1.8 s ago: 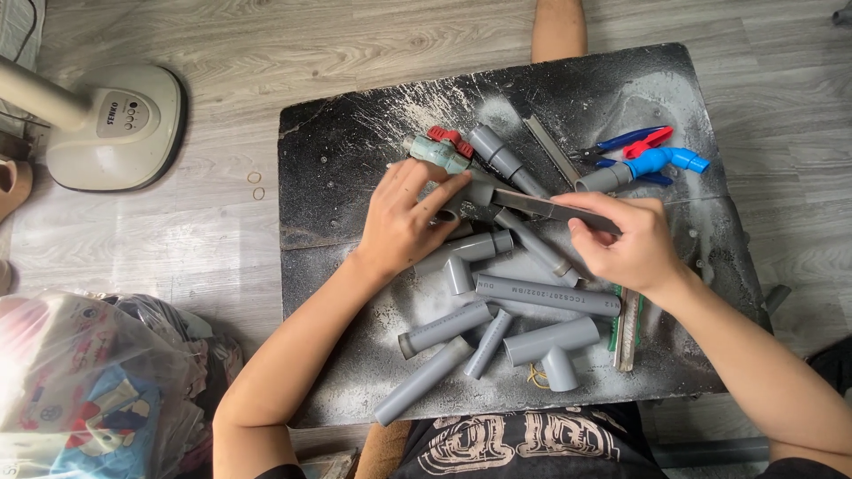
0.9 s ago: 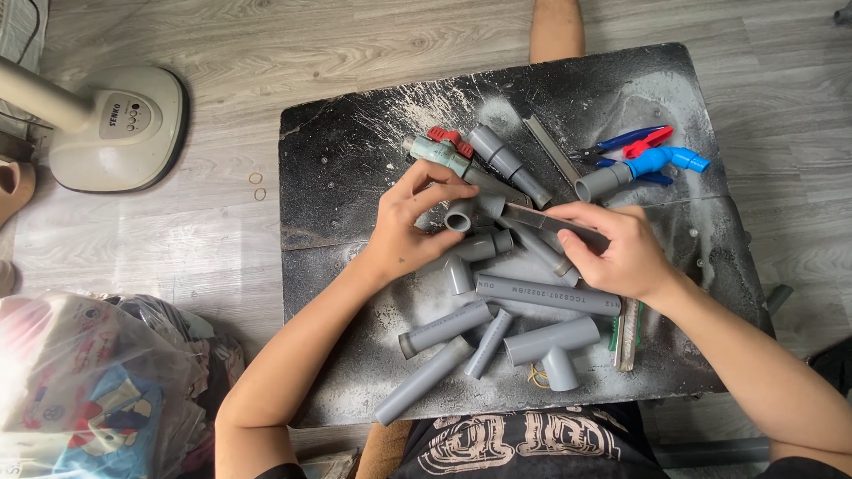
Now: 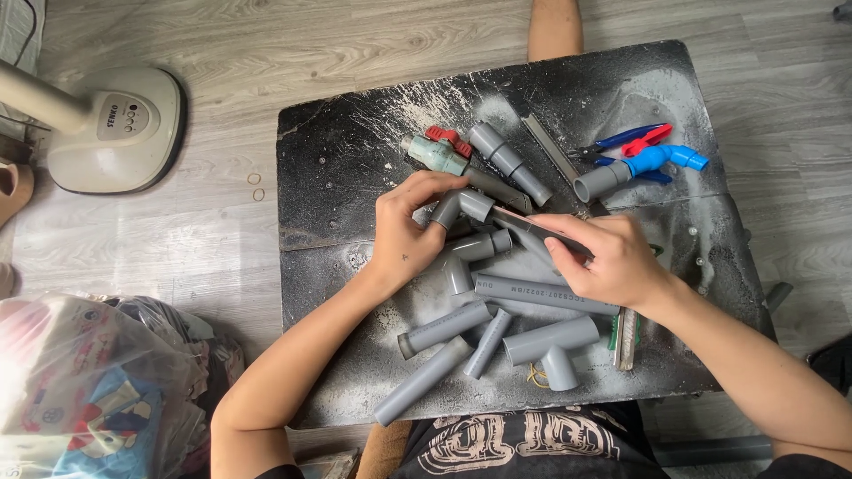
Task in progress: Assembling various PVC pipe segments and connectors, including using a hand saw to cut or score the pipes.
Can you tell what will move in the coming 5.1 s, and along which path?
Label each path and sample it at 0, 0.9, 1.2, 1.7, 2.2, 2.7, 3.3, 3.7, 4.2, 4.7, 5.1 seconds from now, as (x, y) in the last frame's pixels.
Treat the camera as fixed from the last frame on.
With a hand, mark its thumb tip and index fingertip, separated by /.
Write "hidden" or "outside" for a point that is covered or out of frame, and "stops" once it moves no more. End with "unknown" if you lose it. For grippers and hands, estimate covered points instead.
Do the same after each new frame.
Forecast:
grey PVC elbow fitting: (462, 205) (456, 199) (454, 199) (454, 202) (452, 195) (436, 181) (443, 193) (444, 206) (444, 226) stops
flat metal file with black handle: (538, 232) (515, 252) (513, 254) (515, 260) (546, 206) (541, 184) (546, 188) (542, 200) (551, 217) (554, 215) (557, 207)
left hand: (445, 204)/(466, 181) (444, 194)/(456, 178) (444, 190)/(454, 179) (447, 194)/(455, 185) (441, 195)/(456, 177) (417, 186)/(436, 163) (442, 192)/(441, 171) (438, 204)/(444, 189) (441, 221)/(447, 213) (441, 222)/(448, 210) (437, 216)/(454, 204)
right hand: (557, 236)/(532, 223) (540, 315)/(507, 286) (551, 309)/(514, 277) (545, 318)/(513, 279) (564, 214)/(550, 197) (587, 189)/(572, 179) (600, 189)/(586, 181) (596, 208)/(589, 199) (602, 205)/(596, 213) (599, 208)/(593, 210) (596, 207)/(604, 206)

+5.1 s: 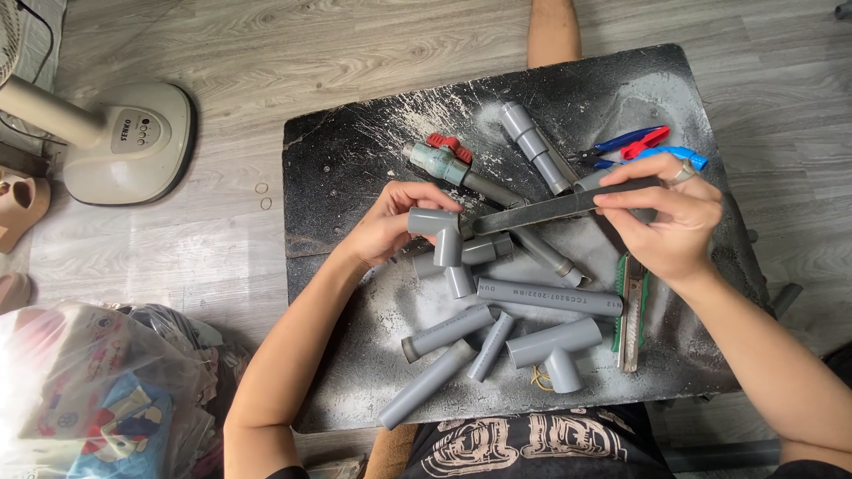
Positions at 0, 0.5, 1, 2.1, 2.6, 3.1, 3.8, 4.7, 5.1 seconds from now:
grey PVC elbow fitting: (441, 229) (442, 220) (441, 169) (429, 177) (433, 177) (442, 203) (454, 204) (452, 197) (452, 193)
flat metal file with black handle: (556, 208) (564, 205) (561, 187) (543, 222) (544, 219) (545, 209) (537, 196) (529, 222) (532, 202)
left hand: (438, 220)/(454, 208) (422, 217)/(472, 201) (418, 190)/(443, 161) (402, 170)/(453, 166) (406, 175)/(451, 160) (442, 199)/(455, 174) (453, 203)/(447, 182) (451, 194)/(451, 177) (445, 187)/(458, 162)
right hand: (596, 207)/(603, 205) (595, 207)/(608, 204) (604, 190)/(603, 180) (599, 241)/(581, 220) (600, 238)/(582, 217) (601, 228)/(582, 208) (580, 228)/(573, 214) (552, 219)/(545, 220) (564, 214)/(550, 217)

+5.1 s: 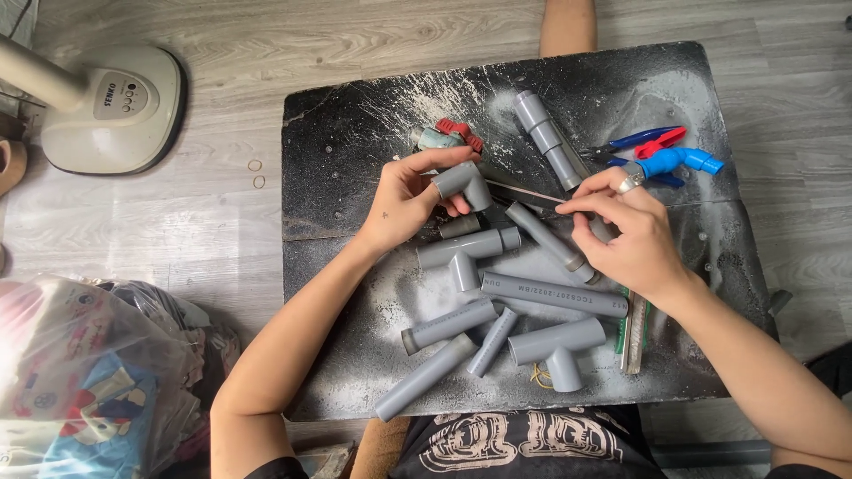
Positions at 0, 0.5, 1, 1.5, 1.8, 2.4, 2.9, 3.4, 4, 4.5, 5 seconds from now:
grey PVC elbow fitting: (463, 182) (457, 185) (446, 180) (452, 185) (454, 186) (456, 193) (453, 193) (455, 195) (458, 168) (524, 136) (530, 135)
flat metal file with black handle: (543, 197) (539, 202) (537, 199) (604, 176) (571, 186) (559, 213) stops
long hacksaw blade: (613, 210) (613, 210) (613, 210) (613, 210) (613, 210) (613, 210) (613, 210) (601, 214) (556, 187) (583, 106) (563, 101)
left hand: (457, 176)/(472, 150) (451, 182)/(470, 158) (473, 199)/(472, 172) (474, 207)/(476, 179) (463, 202)/(477, 181) (461, 206)/(462, 179) (454, 210)/(453, 181) (459, 206)/(456, 181) (468, 183)/(459, 148) (532, 151)/(523, 124) (532, 154)/(524, 133)
right hand: (577, 211)/(563, 212) (559, 222)/(553, 212) (574, 208)/(555, 192) (637, 179)/(649, 160) (612, 199)/(590, 217) (618, 182)/(603, 190) (642, 224)/(653, 220) (600, 244)/(605, 233) (585, 241)/(583, 233) (625, 195)/(624, 170) (606, 187)/(615, 182)

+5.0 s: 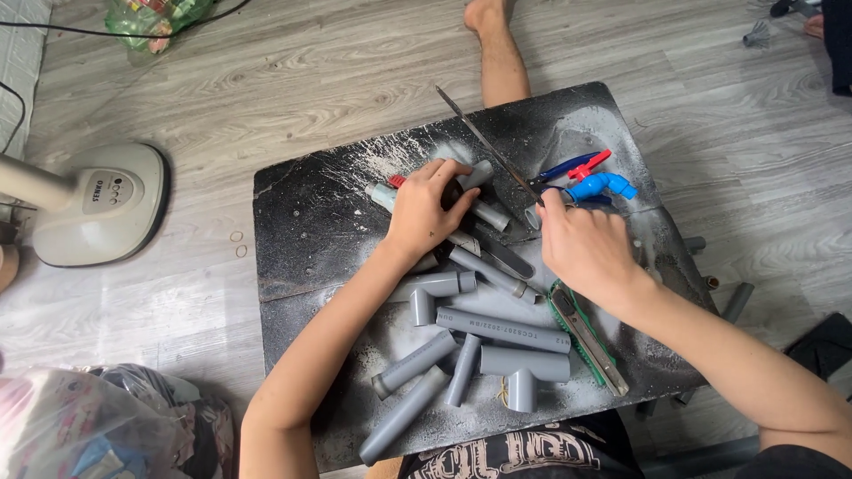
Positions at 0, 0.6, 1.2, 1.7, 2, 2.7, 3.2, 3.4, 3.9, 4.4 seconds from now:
long hacksaw blade: (489, 145) (489, 163) (487, 164) (496, 174) (481, 160) (483, 160) (498, 172) (495, 166) (498, 173) (505, 182)
right hand: (545, 213)/(554, 207) (549, 228)/(555, 223) (552, 227)/(551, 213) (561, 236)/(562, 232) (552, 224)/(555, 223) (552, 229)/(555, 232) (556, 237)/(559, 234) stops

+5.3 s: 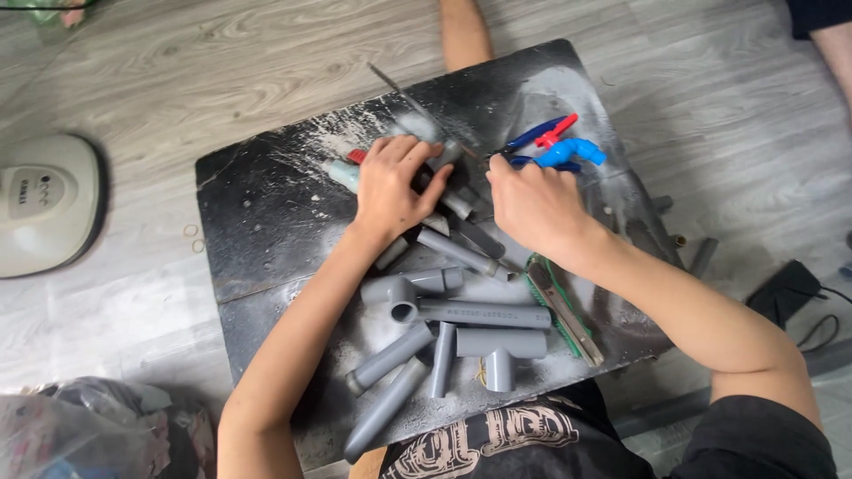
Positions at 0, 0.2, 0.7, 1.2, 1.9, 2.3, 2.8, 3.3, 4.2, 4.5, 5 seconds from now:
long hacksaw blade: (426, 114) (450, 136) (441, 127) (441, 127) (464, 153) (464, 149) (462, 148) (461, 146) (434, 122) (444, 138) (488, 141)
right hand: (504, 182)/(507, 181) (520, 198)/(524, 196) (510, 193)/(522, 193) (498, 195)/(514, 197) (528, 210)/(550, 230) (533, 215)/(555, 222) (533, 212)/(553, 220) (528, 205)/(549, 216) (494, 183)/(513, 198) (508, 201)/(521, 207) (552, 211)/(574, 224)

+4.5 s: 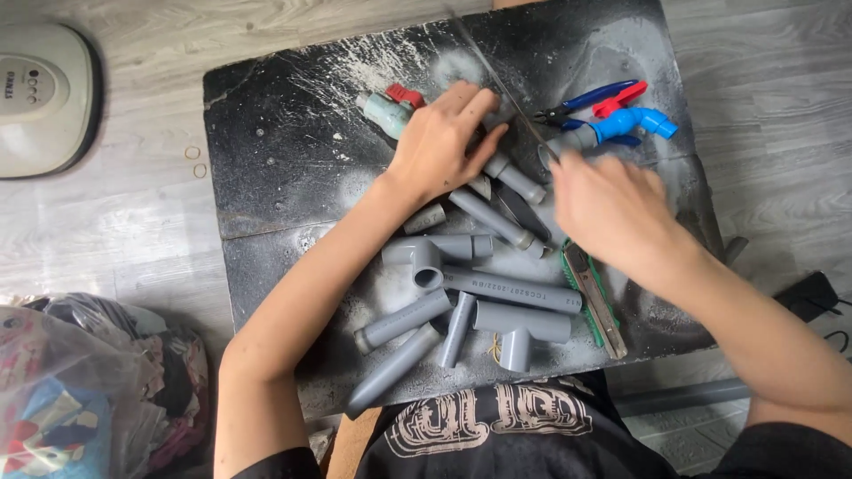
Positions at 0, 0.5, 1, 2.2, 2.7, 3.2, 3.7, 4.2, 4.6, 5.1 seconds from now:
long hacksaw blade: (501, 84) (549, 95) (526, 107) (485, 56) (495, 63) (504, 76) (507, 84) (503, 80) (530, 120) (528, 116)
right hand: (561, 169)/(570, 178) (607, 187)/(627, 205) (592, 190)/(608, 205) (537, 138)/(551, 155) (543, 142)/(562, 164) (564, 156)/(578, 187) (563, 156)/(574, 184) (557, 159)/(566, 185) (594, 203)/(611, 225) (590, 203)/(611, 226)

